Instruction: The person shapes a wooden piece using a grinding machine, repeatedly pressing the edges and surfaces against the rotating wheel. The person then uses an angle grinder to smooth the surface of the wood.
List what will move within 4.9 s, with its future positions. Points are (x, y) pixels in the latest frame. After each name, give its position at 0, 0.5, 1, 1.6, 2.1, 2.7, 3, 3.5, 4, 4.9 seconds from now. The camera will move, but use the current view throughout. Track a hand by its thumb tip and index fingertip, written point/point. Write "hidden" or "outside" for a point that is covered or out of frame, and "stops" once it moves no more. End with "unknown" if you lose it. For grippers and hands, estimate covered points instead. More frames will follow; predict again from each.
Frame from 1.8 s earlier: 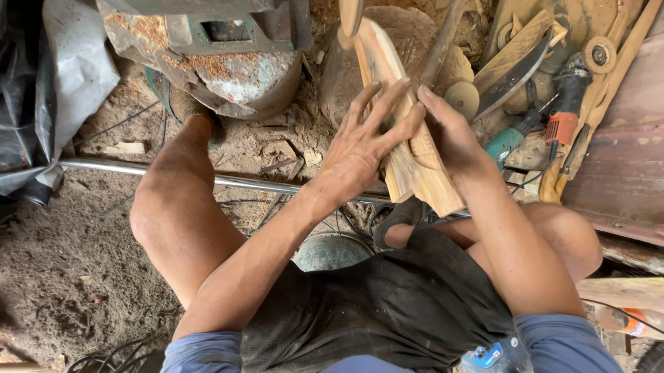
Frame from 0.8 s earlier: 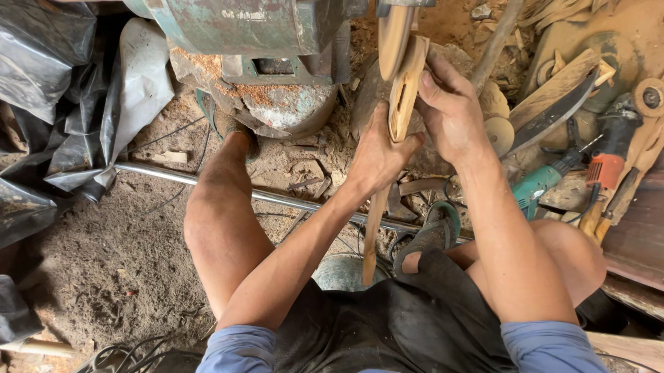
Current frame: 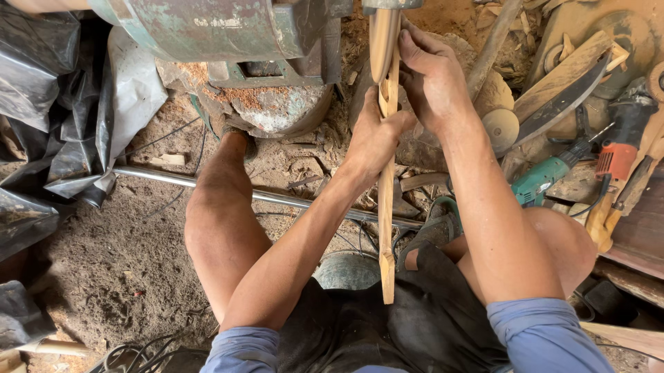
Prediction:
carved wooden knife sheath: (387, 155) (380, 166) (375, 171) (381, 153) (382, 141) (383, 124) (385, 117) (377, 118) (379, 118) (378, 131)
left hand: (410, 125)/(384, 88) (400, 146)/(368, 107) (397, 156)/(368, 119) (391, 183)/(361, 122) (388, 168)/(368, 117) (389, 157)/(385, 101) (379, 156)/(373, 102) (373, 150)/(365, 99) (376, 154)/(362, 109) (375, 169)/(368, 128)
right hand: (406, 40)/(386, 25) (393, 68)/(381, 51) (387, 83)/(376, 80) (410, 124)/(405, 77) (406, 110)/(396, 76) (395, 104)/(403, 43) (399, 101)/(399, 49) (390, 99)/(384, 56) (394, 101)/(379, 63) (391, 119)/(379, 82)

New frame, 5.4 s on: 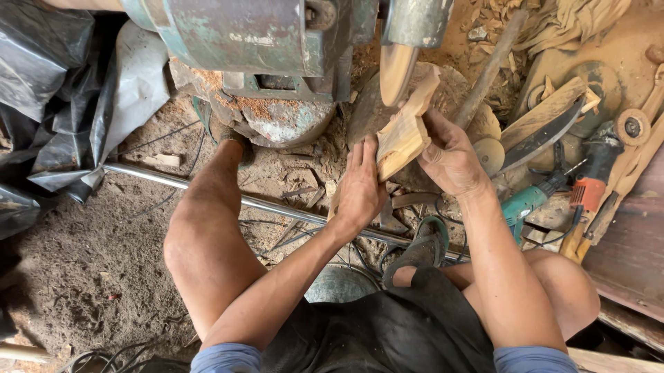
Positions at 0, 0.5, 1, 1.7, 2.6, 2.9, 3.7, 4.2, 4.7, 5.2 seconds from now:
carved wooden knife sheath: (396, 147) (384, 140) (385, 144) (379, 152) (388, 157) (394, 145) (393, 129) (388, 131) stops
left hand: (369, 185)/(368, 136) (375, 173)/(367, 127) (381, 176)/(370, 136) (373, 188)/(368, 154) (365, 196)/(358, 157) (369, 184)/(364, 138) (374, 169)/(374, 128) (379, 165)/(373, 122) (376, 167)/(377, 129) (376, 163)/(376, 127)
right hand: (426, 146)/(410, 104) (401, 119)/(391, 83) (403, 122)/(387, 87) (397, 136)/(384, 103) (416, 156)/(398, 126) (417, 148)/(401, 108) (416, 106)/(399, 79) (407, 102)/(397, 75) (401, 103)/(394, 76) (400, 98)/(397, 70)

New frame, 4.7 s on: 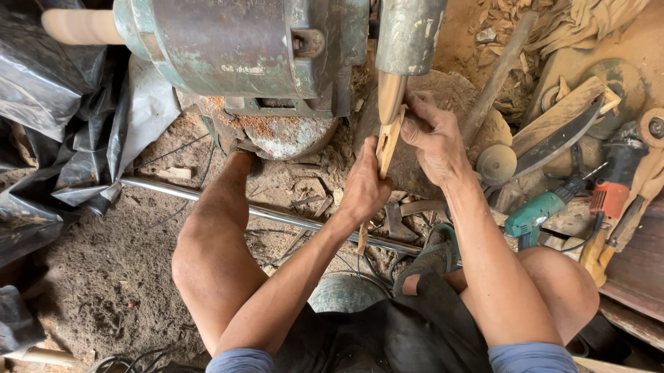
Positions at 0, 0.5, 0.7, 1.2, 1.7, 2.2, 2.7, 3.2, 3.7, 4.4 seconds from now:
carved wooden knife sheath: (387, 147) (386, 150) (387, 149) (388, 152) (389, 152) (389, 147) (389, 146) (395, 153) (386, 157) (398, 173)
left hand: (378, 184)/(378, 145) (378, 179)/(378, 143) (379, 180)/(381, 143) (382, 178)/(390, 143) (385, 175)/(393, 128) (379, 176)/(382, 131) (379, 181)/(383, 148) (383, 191)/(375, 146) (384, 188)/(371, 142) (422, 201)/(372, 148)
right hand: (400, 125)/(394, 96) (400, 121)/(397, 91) (399, 118)/(397, 87) (401, 114)/(406, 79) (394, 116)/(405, 90) (394, 125)/(398, 90) (402, 134)/(395, 95) (410, 146)/(400, 110) (401, 133)/(393, 108) (446, 126)/(416, 110)

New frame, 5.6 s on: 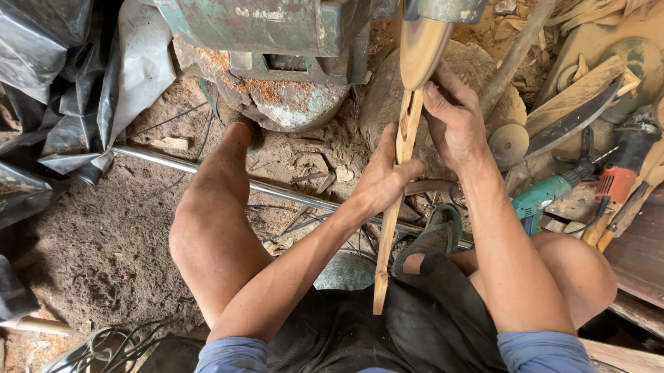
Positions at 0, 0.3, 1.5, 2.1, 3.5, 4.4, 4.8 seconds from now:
carved wooden knife sheath: (400, 166) (396, 165) (424, 137) (410, 126) (395, 143) (407, 162) (407, 144)
left hand: (422, 169)/(396, 119) (416, 174)/(387, 125) (438, 202)/(387, 138) (424, 177)/(397, 136) (406, 196)/(382, 153) (420, 209)/(399, 173) (420, 183)/(400, 154)
right hand: (428, 88)/(420, 56) (420, 96)/(414, 64) (491, 85)/(449, 60) (447, 53)/(438, 22) (412, 97)/(413, 68) (425, 116)/(416, 81) (428, 82)/(415, 53)

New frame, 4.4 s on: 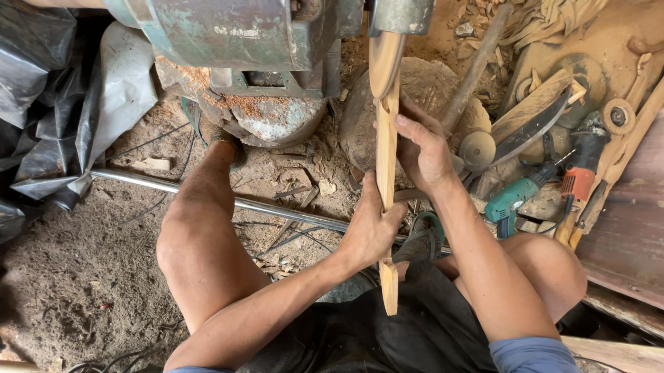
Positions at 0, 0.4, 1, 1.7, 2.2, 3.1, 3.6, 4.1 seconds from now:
carved wooden knife sheath: (386, 166) (385, 149) (383, 155) (429, 135) (430, 97) (390, 90) stops
left hand: (401, 209)/(380, 178) (400, 184)/(380, 160) (401, 200)/(382, 174) (427, 210)/(368, 160) (424, 195)/(415, 160) (407, 116)/(398, 99) (403, 114)/(394, 100) (402, 114)/(393, 104)
right hand: (399, 122)/(390, 91) (399, 91)/(387, 67) (397, 116)/(386, 85) (474, 119)/(423, 101) (474, 65)/(448, 41) (418, 10)/outside (417, 9)/outside (407, 21)/(399, 12)

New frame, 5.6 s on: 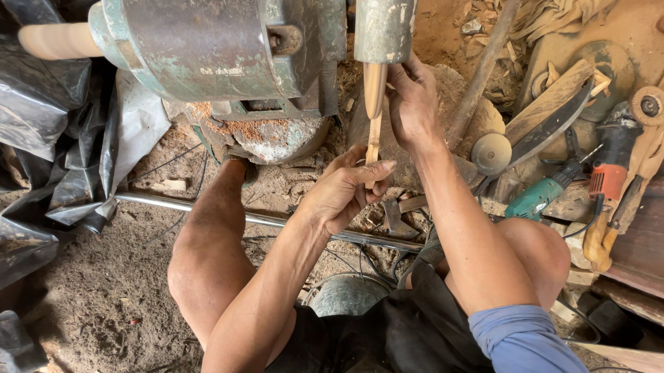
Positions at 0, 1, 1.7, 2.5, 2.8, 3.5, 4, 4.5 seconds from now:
carved wooden knife sheath: (376, 122) (399, 100) (385, 106) (382, 115) (381, 118) (380, 126) (380, 115) (380, 125)
left hand: (389, 163)/(382, 147) (415, 160)/(402, 137) (403, 134)/(395, 125) (397, 154)/(388, 144) (393, 171)/(386, 157) (396, 180)/(388, 171) (394, 155)/(384, 150) (393, 178)/(385, 172)
right hand: (391, 62)/(378, 53) (435, 38)/(423, 4) (401, 36)/(394, 23) (392, 60)/(390, 34) (391, 64)/(384, 45) (389, 82)/(390, 54) (388, 61)/(385, 39) (388, 76)/(382, 57)

